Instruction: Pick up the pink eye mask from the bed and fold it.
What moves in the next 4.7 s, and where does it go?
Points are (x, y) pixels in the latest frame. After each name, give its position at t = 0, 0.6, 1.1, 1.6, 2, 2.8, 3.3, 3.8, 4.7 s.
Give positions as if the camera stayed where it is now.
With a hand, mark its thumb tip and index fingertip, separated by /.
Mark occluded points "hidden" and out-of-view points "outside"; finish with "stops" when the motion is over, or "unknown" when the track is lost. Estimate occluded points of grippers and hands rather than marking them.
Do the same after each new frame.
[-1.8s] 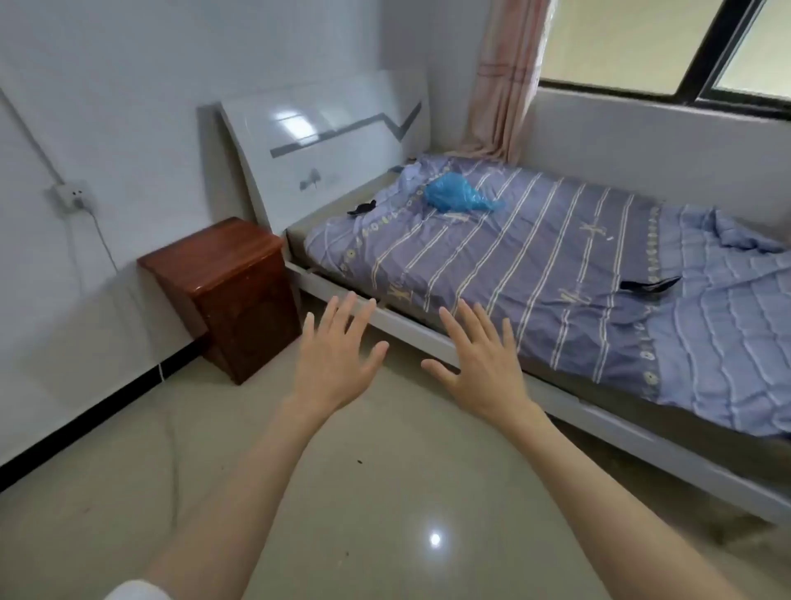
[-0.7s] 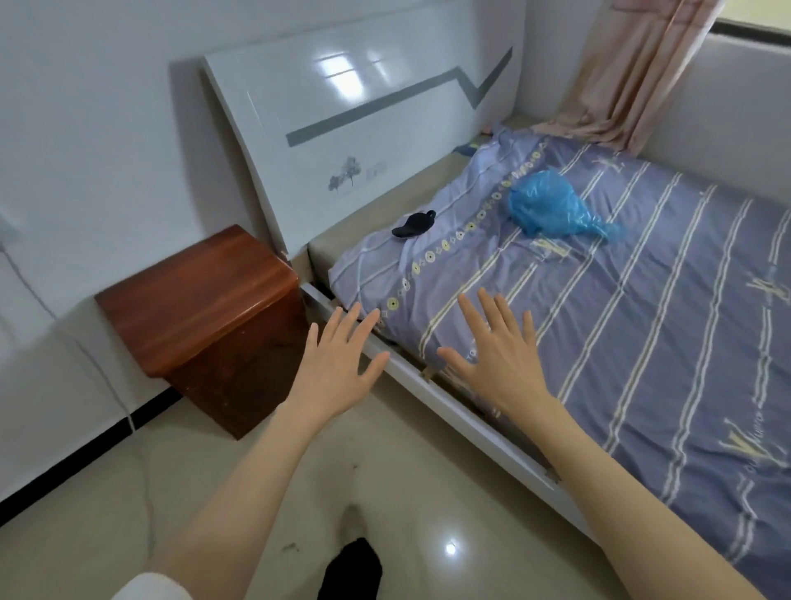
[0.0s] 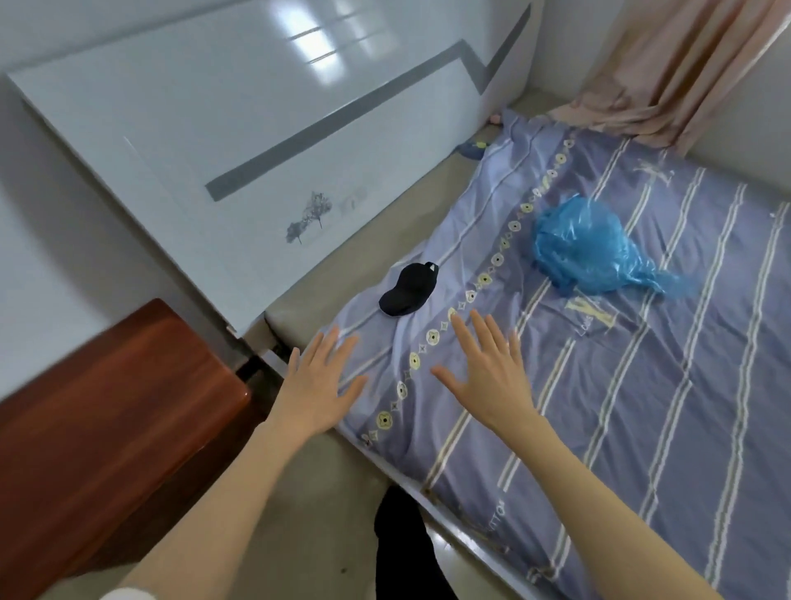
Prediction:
pink eye mask with black back and strap: (409, 288) (409, 288) (424, 278) (406, 228) (394, 209) (318, 313) (158, 451) (7, 527) outside
left hand: (365, 373)/(354, 330) (399, 319)/(406, 296) (408, 293)/(414, 292) (392, 216)/(395, 211) (323, 178)/(321, 155) (98, 343)/(112, 304) (111, 505)/(66, 419) outside outside
right hand: (433, 362)/(455, 311) (426, 311)/(431, 284) (428, 281)/(419, 288) (428, 217)/(417, 231) (416, 192)/(415, 199) (338, 287)/(324, 284) (123, 416)/(98, 447) outside outside

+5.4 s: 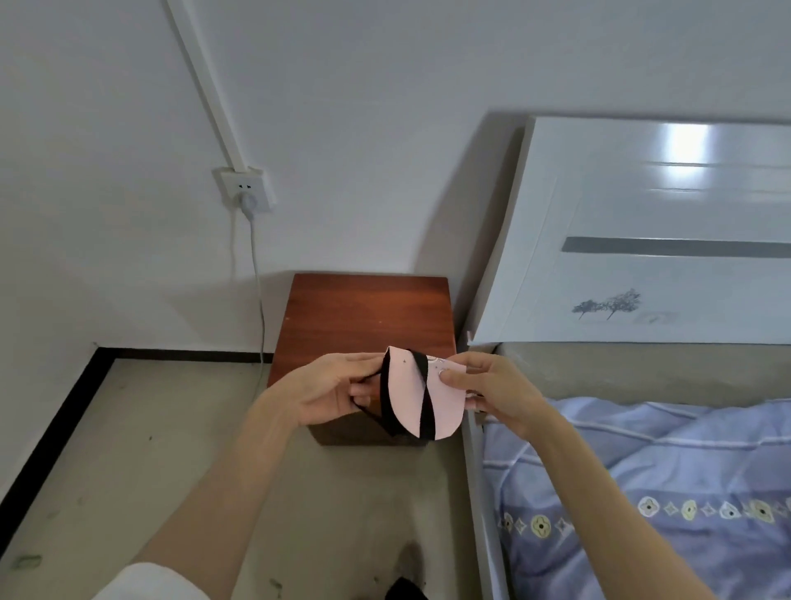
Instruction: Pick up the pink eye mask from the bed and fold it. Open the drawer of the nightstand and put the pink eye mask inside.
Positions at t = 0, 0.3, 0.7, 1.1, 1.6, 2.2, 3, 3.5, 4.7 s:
pink eye mask with black back and strap: (421, 393) (434, 358) (432, 301) (375, 308) (367, 316) (350, 314) (377, 421) (406, 418) (386, 471)
wooden nightstand drawer: (356, 430) (356, 430) (356, 430) (356, 430) (356, 430) (356, 430) (356, 430) (365, 404) (365, 433)
left hand: (386, 362)/(398, 367) (378, 317)/(368, 321) (360, 320)/(367, 297) (364, 290)/(364, 274) (348, 280)/(351, 265) (335, 270)/(340, 267) (367, 420)/(365, 412) (302, 422)/(291, 390) (286, 443)/(284, 444)
right hand: (437, 375)/(433, 369) (450, 360)/(449, 359) (453, 313)/(455, 311) (398, 298)/(397, 295) (386, 305)/(382, 305) (369, 284)/(371, 277) (395, 413)/(390, 412) (419, 416)/(417, 412) (402, 466)/(397, 460)

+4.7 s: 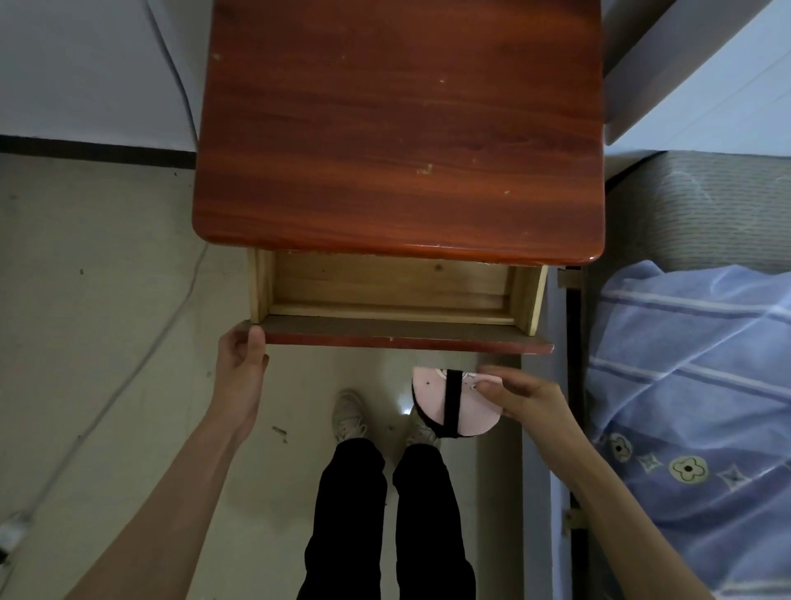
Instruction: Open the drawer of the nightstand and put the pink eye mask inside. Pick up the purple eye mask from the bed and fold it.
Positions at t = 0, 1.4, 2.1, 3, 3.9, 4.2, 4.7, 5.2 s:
pink eye mask with black back and strap: (455, 401) (329, 279) stops
left hand: (258, 328)/(257, 322) (289, 331)/(283, 261) unknown
right hand: (478, 385)/(470, 377) (437, 369)/(471, 297) unknown

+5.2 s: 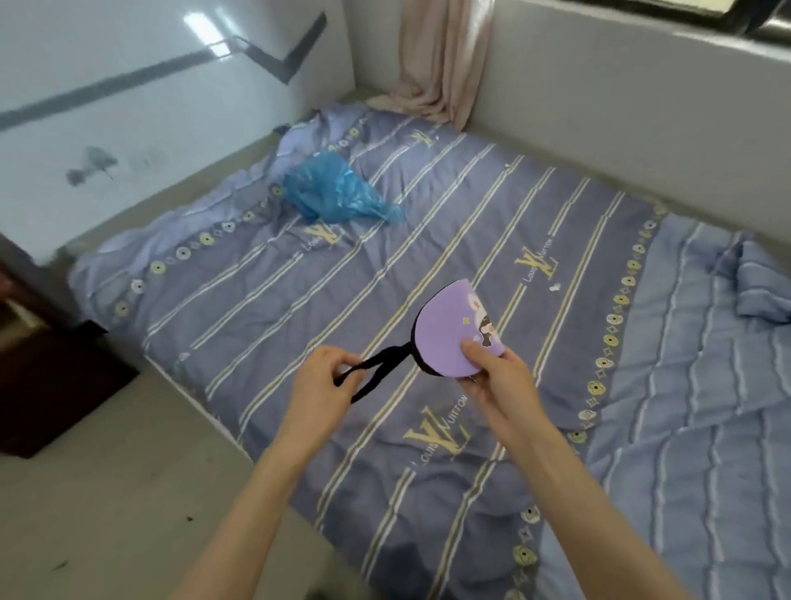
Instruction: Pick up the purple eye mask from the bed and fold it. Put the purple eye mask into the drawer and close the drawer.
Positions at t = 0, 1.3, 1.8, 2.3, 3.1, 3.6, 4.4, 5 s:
purple eye mask with black back and strap: (455, 330) outside outside outside outside outside outside hidden
left hand: (360, 370)/(364, 366) outside outside outside outside outside outside outside
right hand: (460, 344)/(460, 334) outside outside outside outside (4, 338)/(5, 339) outside/(14, 333) (3, 292)/outside

